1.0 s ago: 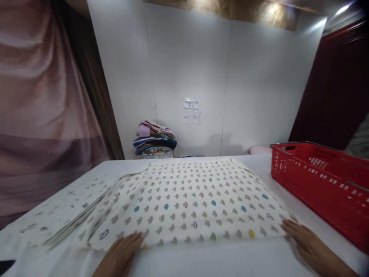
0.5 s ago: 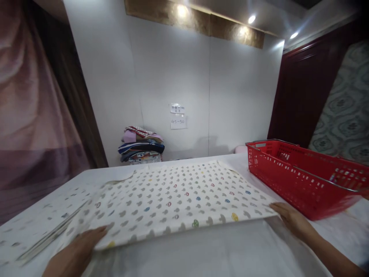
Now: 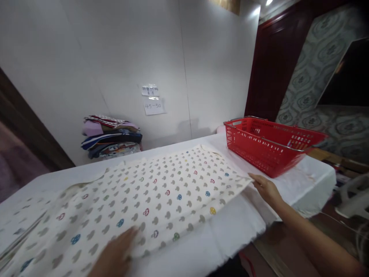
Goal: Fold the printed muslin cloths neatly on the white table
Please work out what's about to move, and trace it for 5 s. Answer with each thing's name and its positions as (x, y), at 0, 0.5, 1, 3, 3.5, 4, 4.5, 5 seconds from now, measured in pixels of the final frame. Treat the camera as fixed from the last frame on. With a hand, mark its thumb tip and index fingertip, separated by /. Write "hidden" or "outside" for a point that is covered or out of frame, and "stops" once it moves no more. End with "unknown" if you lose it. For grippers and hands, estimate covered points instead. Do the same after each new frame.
mushroom-print muslin cloth: (141, 200) (143, 194) (147, 190) (155, 187) (154, 180) (148, 195) (146, 203) (148, 206)
left hand: (143, 253)/(153, 230) (226, 198)/(230, 193) (222, 192)/(228, 192) unknown
right hand: (254, 183)/(248, 176) (248, 181)/(245, 172) (256, 184)/(248, 172) (206, 153)/(206, 151) (189, 169)/(190, 172) (206, 152)/(207, 153) (191, 162)/(191, 164) (192, 169)/(192, 168)

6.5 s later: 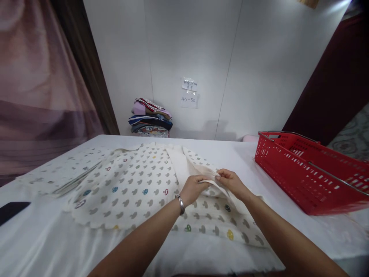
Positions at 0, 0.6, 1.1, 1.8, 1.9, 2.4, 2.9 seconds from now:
mushroom-print muslin cloth: (159, 190) (162, 186) (161, 184) (163, 187) (163, 187) (168, 184) (173, 183)
left hand: (211, 184)/(213, 183) (213, 175)/(213, 177) (210, 176)/(208, 168) (214, 177)/(214, 174) (214, 173)/(213, 175) (212, 161)/(210, 163) (216, 151)/(213, 152)
right hand: (216, 177)/(216, 177) (215, 180)/(214, 181) (215, 178)/(212, 178) (217, 178)/(212, 174) (217, 179)/(213, 170) (234, 189)/(232, 177) (250, 199)/(246, 191)

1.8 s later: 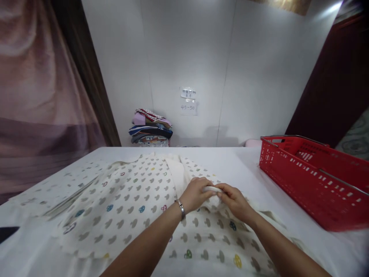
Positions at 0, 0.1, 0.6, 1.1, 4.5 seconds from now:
mushroom-print muslin cloth: (159, 206) (158, 206) (164, 202) (170, 201) (183, 186)
left hand: (214, 192)/(214, 188) (214, 188)/(213, 189) (211, 174)/(210, 176) (215, 162)/(213, 164) unknown
right hand: (217, 193)/(212, 188) (218, 194)/(214, 184) (238, 204)/(235, 189) (258, 215)/(252, 205) (257, 170)/(258, 171)

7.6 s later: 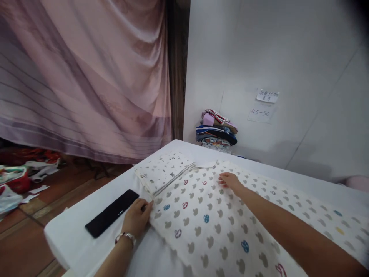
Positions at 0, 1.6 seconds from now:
mushroom-print muslin cloth: (248, 215) (239, 208)
left hand: (154, 202)/(150, 210) (154, 212)/(158, 204)
right hand: (220, 175)/(219, 175) (222, 164)/(223, 165)

